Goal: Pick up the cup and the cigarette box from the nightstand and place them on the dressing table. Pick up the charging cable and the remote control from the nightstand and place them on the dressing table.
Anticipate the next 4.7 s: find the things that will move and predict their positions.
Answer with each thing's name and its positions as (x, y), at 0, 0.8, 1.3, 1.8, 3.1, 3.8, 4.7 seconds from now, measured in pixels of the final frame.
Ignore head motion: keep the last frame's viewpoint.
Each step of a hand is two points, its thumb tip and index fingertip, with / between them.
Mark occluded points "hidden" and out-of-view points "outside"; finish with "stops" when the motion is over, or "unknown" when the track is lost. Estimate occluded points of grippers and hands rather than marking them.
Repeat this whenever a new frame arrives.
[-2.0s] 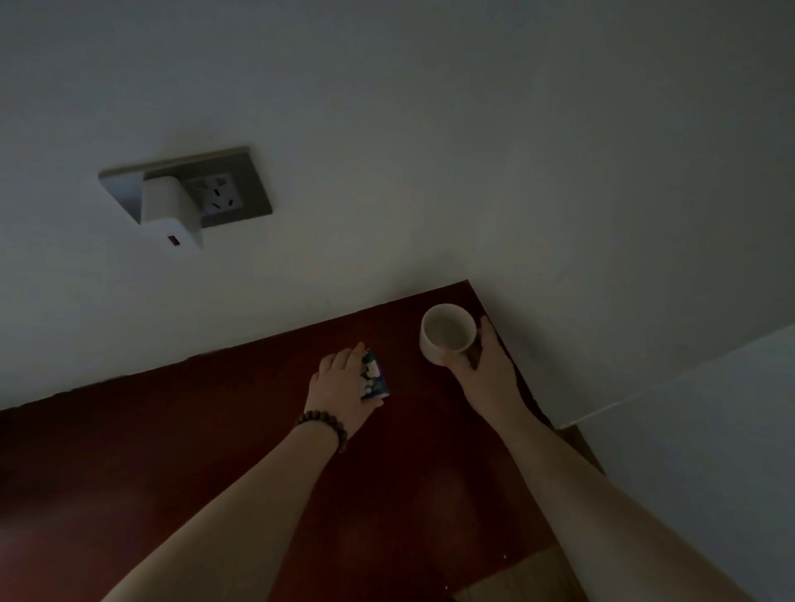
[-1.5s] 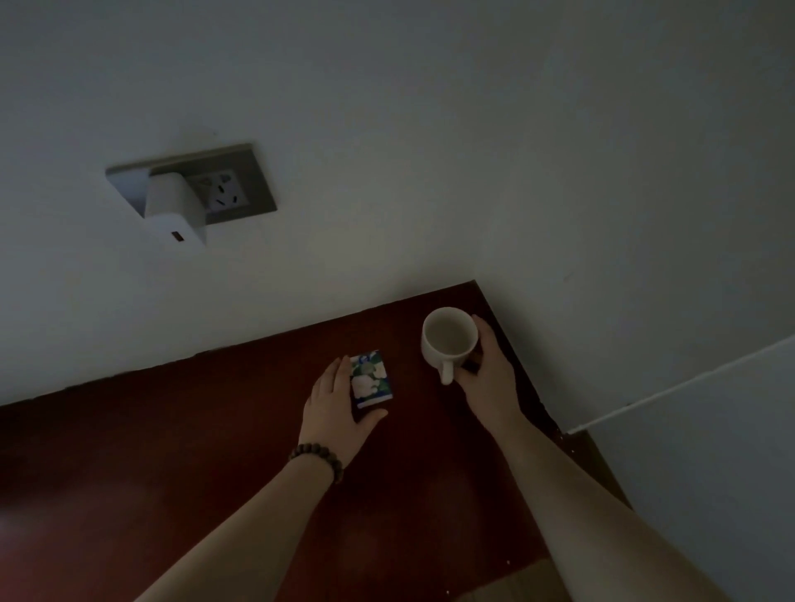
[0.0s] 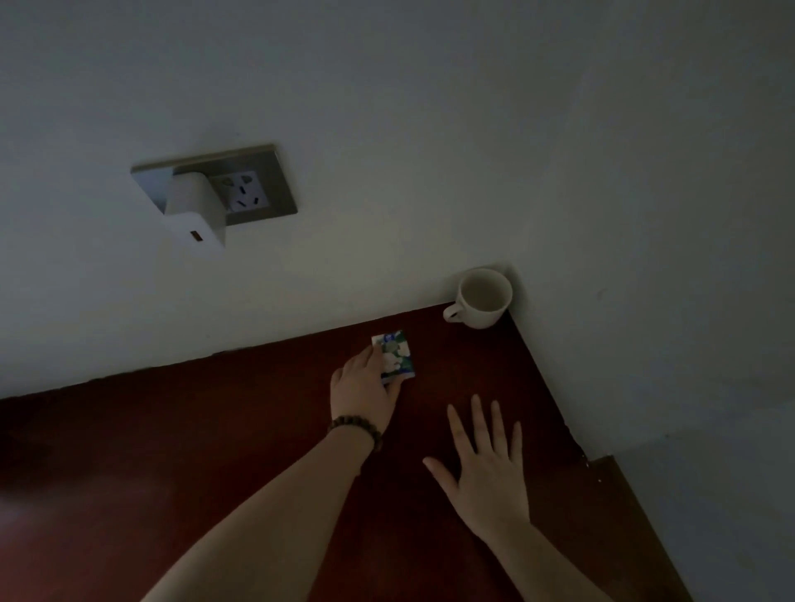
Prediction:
small blue floral cigarette box: (394, 356) (411, 325) (413, 332) (413, 332) hidden hidden hidden
left hand: (400, 368)/(374, 336) (452, 381)/(419, 336) (330, 444)/(295, 403) outside unknown
right hand: (428, 454)/(454, 403) (429, 454)/(454, 406) (400, 440)/(416, 396) outside unknown

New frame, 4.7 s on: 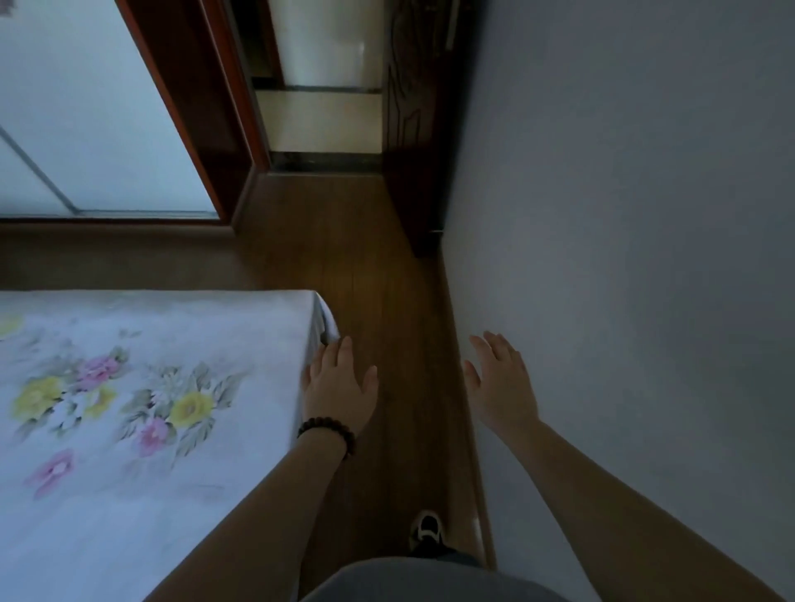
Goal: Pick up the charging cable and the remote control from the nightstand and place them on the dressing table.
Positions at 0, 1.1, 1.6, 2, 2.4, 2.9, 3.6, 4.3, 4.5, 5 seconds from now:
left hand: (372, 364)/(344, 336) (240, 131)/(216, 129) (148, 110)/(120, 114) (90, 102)/(62, 110) outside outside outside outside outside outside
right hand: (466, 360)/(475, 337) (281, 116)/(282, 111) (179, 87)/(172, 85) (117, 84)/(109, 85) (10, 97)/(1, 97) outside outside outside outside outside

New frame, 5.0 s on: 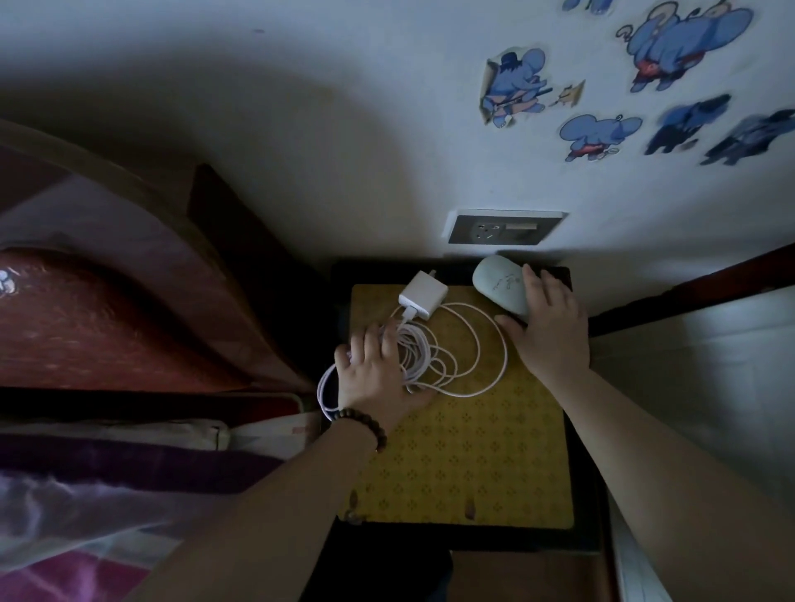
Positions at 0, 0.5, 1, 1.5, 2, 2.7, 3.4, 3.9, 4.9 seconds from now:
white charging cable with adapter: (414, 351) (422, 364) (358, 383) outside outside hidden hidden hidden hidden
pale green oblong remote-like case: (514, 292) (520, 327) (563, 336) (485, 563) hidden hidden hidden hidden hidden
left hand: (436, 388)/(387, 321) (437, 388)/(394, 340) (391, 453)/(301, 351) outside unknown
right hand: (495, 314)/(531, 263) (512, 356)/(544, 304) (551, 398)/(621, 285) outside/(526, 480) unknown

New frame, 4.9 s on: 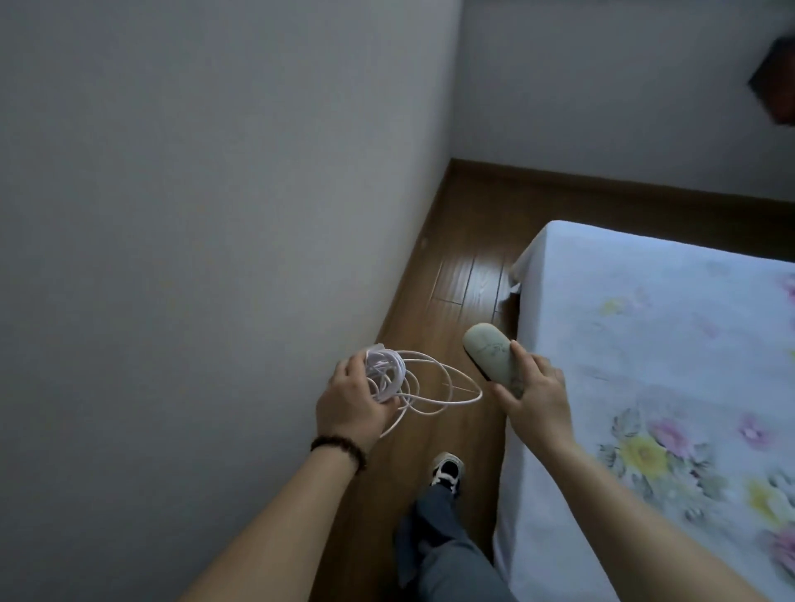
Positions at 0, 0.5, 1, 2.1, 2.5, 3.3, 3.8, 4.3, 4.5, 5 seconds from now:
white charging cable with adapter: (389, 376) (468, 200) (498, 123) (657, 44) (763, 51) outside outside outside outside outside
pale green oblong remote-like case: (496, 356) (551, 201) (559, 132) (703, 66) outside outside outside outside outside outside
left hand: (402, 399)/(371, 355) (479, 206)/(456, 189) (502, 128)/(492, 112) (653, 48)/(656, 35) (757, 54)/(767, 43) outside outside outside outside outside
right hand: (495, 382)/(516, 340) (546, 217)/(569, 194) (555, 142)/(574, 125) (692, 68)/(720, 58) outside outside outside outside outside outside

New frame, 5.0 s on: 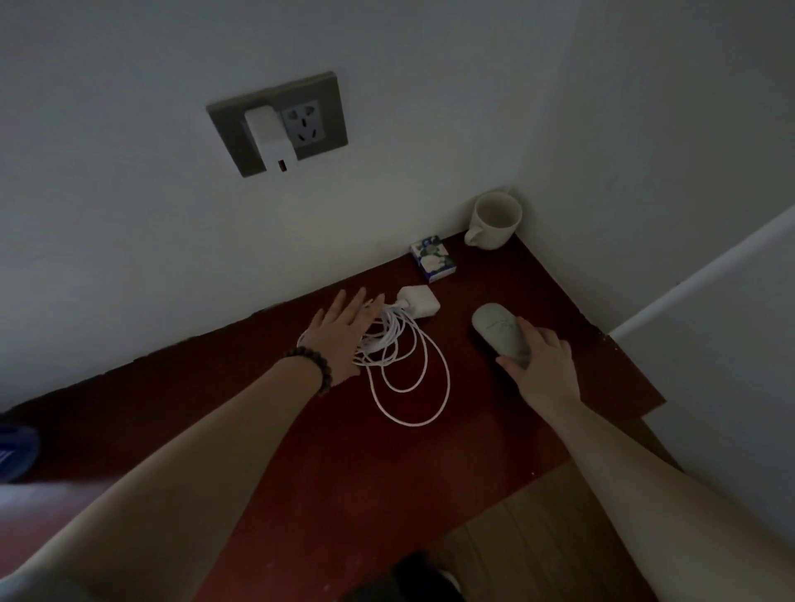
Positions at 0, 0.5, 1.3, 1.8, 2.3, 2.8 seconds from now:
white charging cable with adapter: (386, 335) (389, 334) (378, 327) (357, 339) (253, 418) (220, 362)
pale green oblong remote-like case: (504, 335) (502, 334) (549, 287) (556, 291) stops
left hand: (352, 363)/(380, 296) (460, 392)/(421, 316) (418, 359)/(400, 315) (398, 364)/(380, 325) (368, 463)/(297, 400) (259, 387)/(230, 352)
right hand: (498, 354)/(522, 314) (476, 376)/(490, 329) (517, 310)/(536, 276) (499, 311)/(521, 278) (370, 414)/(389, 372) (367, 414)/(389, 375)

